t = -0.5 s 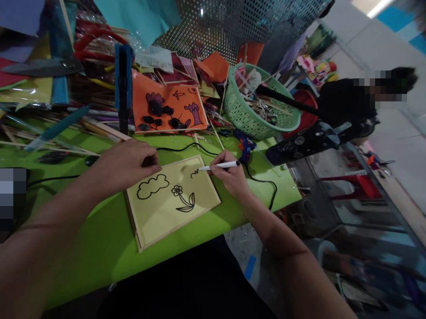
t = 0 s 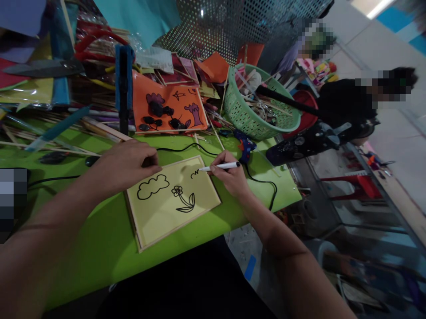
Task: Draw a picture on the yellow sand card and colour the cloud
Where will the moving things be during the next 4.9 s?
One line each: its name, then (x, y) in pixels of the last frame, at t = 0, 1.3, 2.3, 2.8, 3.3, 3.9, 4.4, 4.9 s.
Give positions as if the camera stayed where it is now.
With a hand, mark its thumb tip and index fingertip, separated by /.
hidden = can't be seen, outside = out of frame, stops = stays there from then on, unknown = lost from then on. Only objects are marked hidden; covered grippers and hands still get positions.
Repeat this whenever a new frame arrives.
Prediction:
white marker pen with black end: (221, 166) (221, 170) (222, 176) (221, 177) (222, 179) stops
right hand: (210, 167)/(215, 167) (212, 171)/(215, 172) (212, 177)/(212, 178) (212, 177)/(214, 180) (214, 178)/(215, 181) stops

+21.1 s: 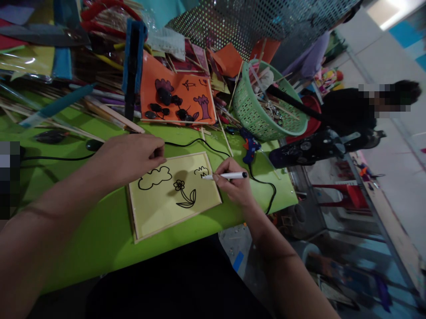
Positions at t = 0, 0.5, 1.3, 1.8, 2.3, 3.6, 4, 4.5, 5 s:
right hand: (214, 177)/(217, 178) (212, 176)/(215, 177) (210, 178)/(214, 180) (208, 176)/(211, 177) (212, 172)/(216, 172) (213, 173)/(217, 173) (220, 171)/(225, 172) (215, 171)/(219, 171) (214, 171)/(219, 171)

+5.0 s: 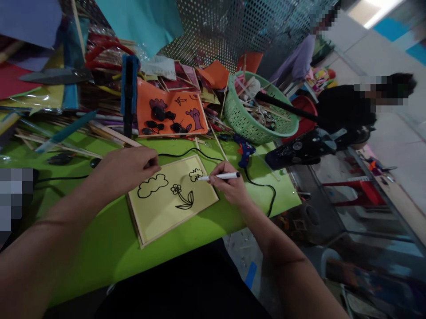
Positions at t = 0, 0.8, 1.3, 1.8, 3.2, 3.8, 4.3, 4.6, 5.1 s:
white marker pen with black end: (221, 176) (220, 176) (221, 177) (222, 177) (221, 178) (222, 180) (224, 183) (223, 185) (225, 176)
right hand: (209, 178)/(214, 178) (209, 177)/(213, 178) (210, 177)/(215, 178) (210, 178)/(214, 178) (210, 179)/(213, 180) (211, 181)/(214, 182) (212, 185)/(216, 186) (212, 187)/(216, 187) (215, 174)/(219, 176)

